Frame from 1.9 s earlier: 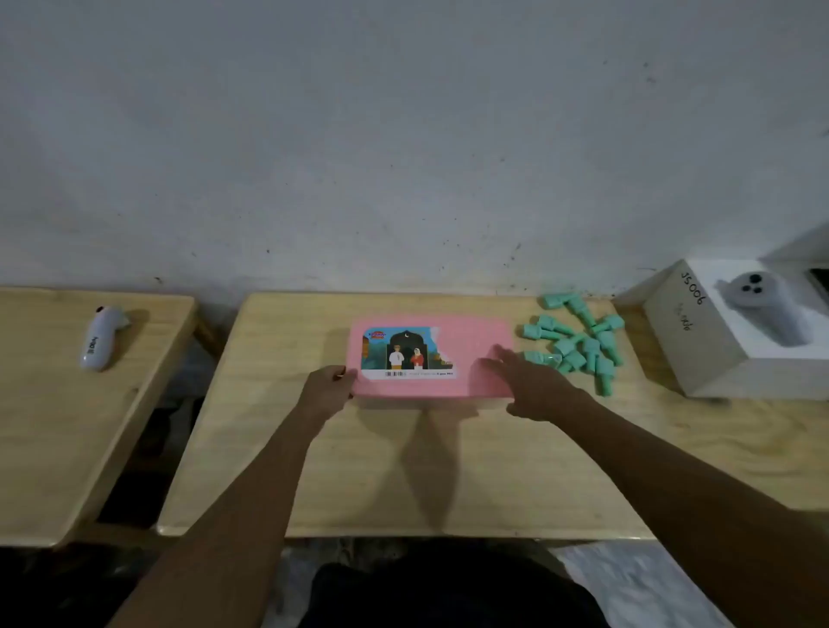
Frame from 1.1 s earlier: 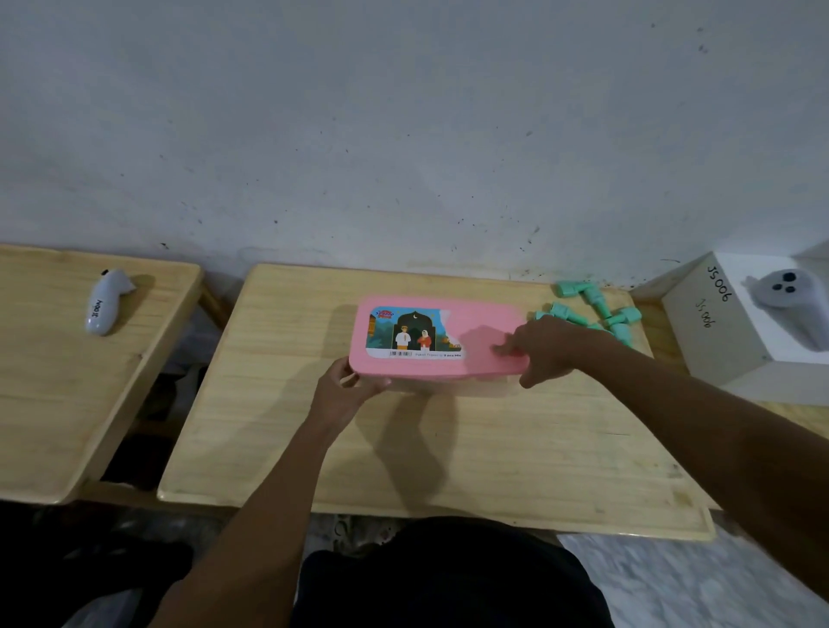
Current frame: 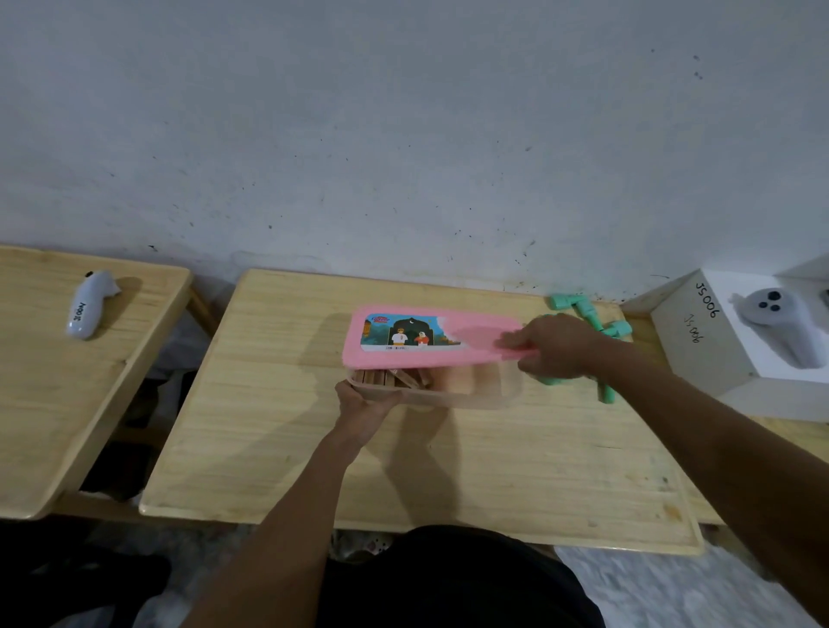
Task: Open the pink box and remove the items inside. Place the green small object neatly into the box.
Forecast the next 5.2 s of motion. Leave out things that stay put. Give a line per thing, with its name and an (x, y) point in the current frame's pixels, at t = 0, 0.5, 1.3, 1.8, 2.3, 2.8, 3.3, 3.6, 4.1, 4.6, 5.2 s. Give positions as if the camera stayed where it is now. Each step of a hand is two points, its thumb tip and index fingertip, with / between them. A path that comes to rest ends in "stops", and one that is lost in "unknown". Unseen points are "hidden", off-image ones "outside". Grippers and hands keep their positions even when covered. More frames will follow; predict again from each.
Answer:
pink box lid with picture sticker: (437, 339) (422, 265) (298, 372) stops
clear plastic box: (437, 385) (429, 360) stops
small green bottle: (545, 359) (545, 359) (545, 359) (545, 359) (545, 359) (545, 359) (546, 322) (547, 297) (469, 307) (479, 333) (479, 333)
small green bottle: hidden hidden (556, 372) (556, 372) (556, 372) (556, 372) (581, 364) (584, 342) (507, 329) (493, 339) (493, 338)
left hand: (407, 389)/(364, 383) (352, 327)/(335, 334) (255, 356)/(263, 358) (356, 355)/(360, 357) (467, 330)/(469, 330) (532, 346)/(532, 341) (551, 353)/(553, 345) (556, 296)/(558, 298) (476, 308)/(466, 306) (482, 330)/(483, 325) (482, 331)/(484, 324)
right hand: (515, 356)/(492, 336) (462, 284)/(454, 266) (475, 374)/(494, 344) (516, 377)/(524, 356) (572, 400)/(569, 391) (557, 367)/(561, 353) (600, 355)/(595, 357) (610, 336)/(603, 334) (512, 327)/(515, 320) (502, 344)/(506, 334) (503, 340)/(507, 331)

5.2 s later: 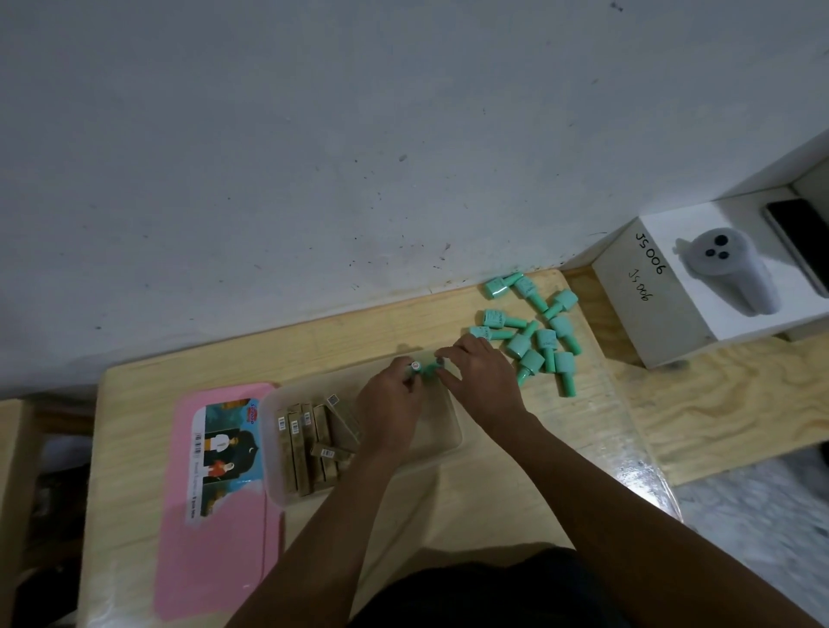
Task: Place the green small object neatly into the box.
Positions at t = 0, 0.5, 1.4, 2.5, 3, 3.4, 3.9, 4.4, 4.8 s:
small green bottle: (528, 365) (528, 365) (528, 364) (401, 385) (410, 382) stops
small green bottle: (566, 372) (566, 372) (568, 369) (445, 377) stops
left hand: (417, 373)/(417, 361) (480, 388)/(481, 379) (527, 376)/(515, 366) (414, 381)/(408, 387) (421, 382)/(412, 387) (424, 380)/(415, 383) (431, 378)/(413, 372) (547, 362)/(529, 335) (533, 344)/(523, 327)
right hand: (443, 371)/(445, 357) (534, 396)/(534, 381) (570, 383)/(574, 371) (449, 376)/(458, 378) (440, 377)/(446, 368) (445, 377)/(442, 365) (482, 368)/(480, 349) (563, 362)/(563, 363) (558, 355)/(562, 355)

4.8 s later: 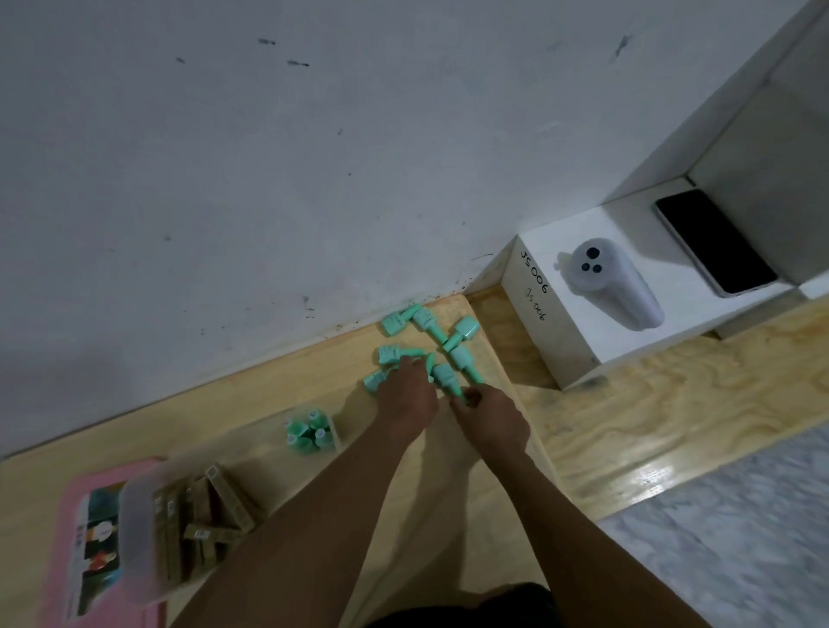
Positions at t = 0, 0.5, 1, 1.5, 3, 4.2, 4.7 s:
small green bottle: (429, 364) (410, 375) (303, 416) (272, 464) hidden hidden (305, 453)
small green bottle: (448, 381) (457, 383) (367, 410) (317, 453) hidden hidden hidden
small green bottle: (377, 381) (377, 381) (377, 381) (377, 381) (393, 370) (286, 438) (241, 509)
small green bottle: (465, 363) (465, 363) (465, 363) (465, 363) (466, 363) (363, 436) (317, 482)
left hand: (430, 381)/(423, 363) (405, 366)/(421, 377) (300, 403)/(313, 416) (265, 467)/(270, 458) (405, 385)/(382, 360) (288, 429)/(296, 431) (225, 471)/(231, 481)
right hand: (453, 392)/(463, 389) (476, 373)/(474, 365) (387, 398)/(388, 389) (324, 462)/(317, 447) (466, 379)/(484, 361) (379, 410)/(377, 417) (317, 464)/(325, 456)

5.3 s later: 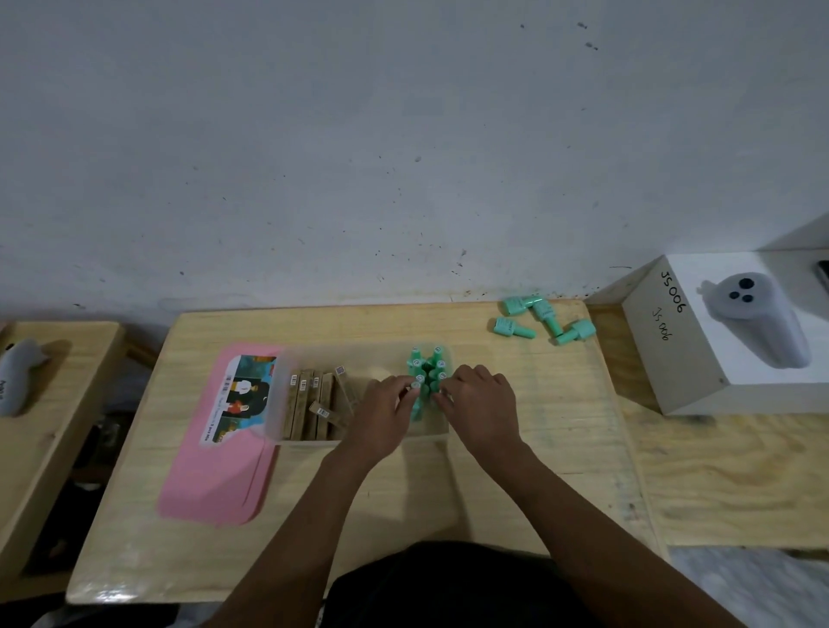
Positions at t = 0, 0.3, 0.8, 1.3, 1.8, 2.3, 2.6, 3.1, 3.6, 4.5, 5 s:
small green bottle: (512, 329) (512, 329) (512, 329) (512, 329) (521, 331) (524, 323) (510, 334) (438, 358) (413, 391) (420, 407) hidden
small green bottle: (576, 331) (576, 331) (576, 331) (576, 331) (567, 337) (594, 337) (554, 346) (492, 376) (444, 400) (443, 409) (444, 407)
left hand: (415, 388)/(419, 385) (420, 394)/(425, 390) (428, 395)/(426, 386) (523, 356)/(519, 339) (514, 335)/(514, 314) (539, 335)/(527, 331) (515, 316)/(516, 330) (442, 342)/(438, 360) (417, 390)/(414, 386) (422, 411)/(424, 399) (436, 393)/(423, 379)
right hand: (444, 399)/(450, 401) (442, 402)/(447, 389) (455, 394)/(453, 380) (576, 377)/(573, 361) (577, 345)/(570, 322) (586, 346)/(590, 340) (554, 340)/(550, 340) (493, 364)/(492, 358) (445, 407)/(443, 395) (444, 403)/(446, 393) (479, 388)/(483, 383)

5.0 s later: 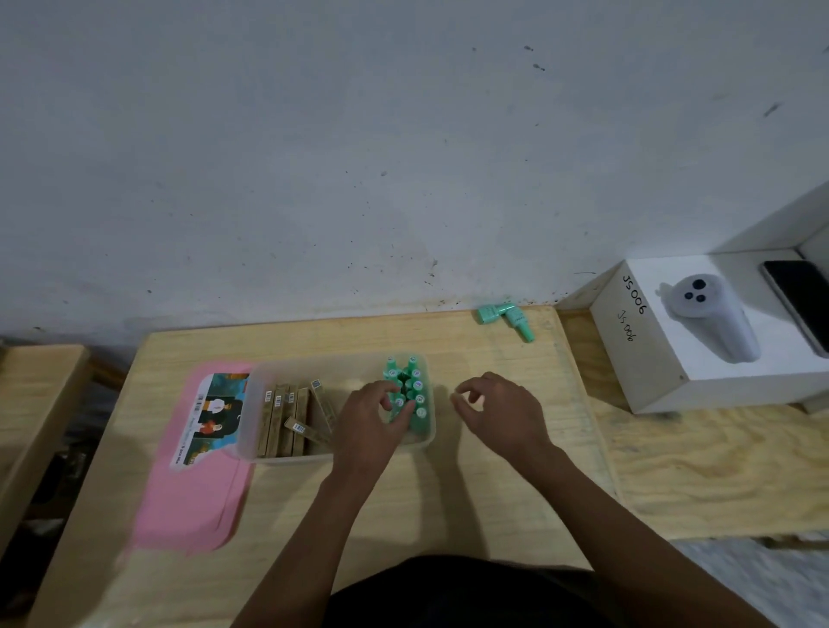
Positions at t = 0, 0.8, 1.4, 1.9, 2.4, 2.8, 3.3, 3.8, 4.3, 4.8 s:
small green bottle: (492, 312) (496, 310) (493, 325) (482, 332) (421, 363) (392, 405) (387, 426) (395, 426) stops
small green bottle: (518, 322) (519, 320) (514, 338) (516, 356) (454, 378) (418, 414) (418, 423) stops
left hand: (411, 402)/(398, 389) (503, 326)/(486, 305) (488, 334)/(483, 320) (490, 320)/(486, 326) (428, 355)/(423, 358) (398, 405)/(387, 402) (397, 435)/(391, 434) (406, 436)/(394, 433) stops
right hand: (453, 395)/(457, 390) (532, 336)/(535, 327) (521, 338)/(527, 338) (532, 347)/(525, 345) (468, 365)/(469, 351) (420, 423)/(418, 401) (424, 416)/(419, 415) (425, 415)/(426, 414) (422, 418)/(435, 411) (411, 422)/(411, 403)

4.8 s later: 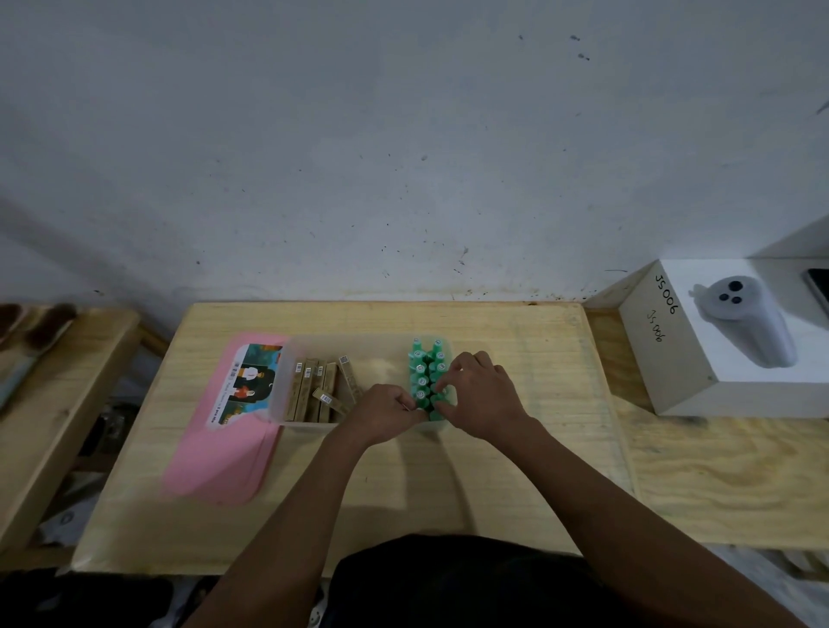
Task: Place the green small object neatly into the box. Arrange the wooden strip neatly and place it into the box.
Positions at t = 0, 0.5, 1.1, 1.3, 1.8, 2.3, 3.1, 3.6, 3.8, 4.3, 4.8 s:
brown wooden strip with white label: (332, 401) hidden hidden hidden (313, 393) (321, 392) (315, 390) (317, 396) (316, 396) (324, 392) (331, 382)
left hand: (427, 411)/(416, 410) (374, 376)/(374, 378) (273, 394)/(277, 390) stops
right hand: (434, 400)/(435, 383) (424, 386)/(422, 379) (313, 391)/(310, 385) (307, 379)/(307, 360) (305, 368)/(312, 358) (327, 366)/(327, 353) (316, 350)/(313, 349) (313, 365)/(320, 361) (308, 359)/(315, 361) (315, 352)/(320, 351) (318, 344)/(305, 355)

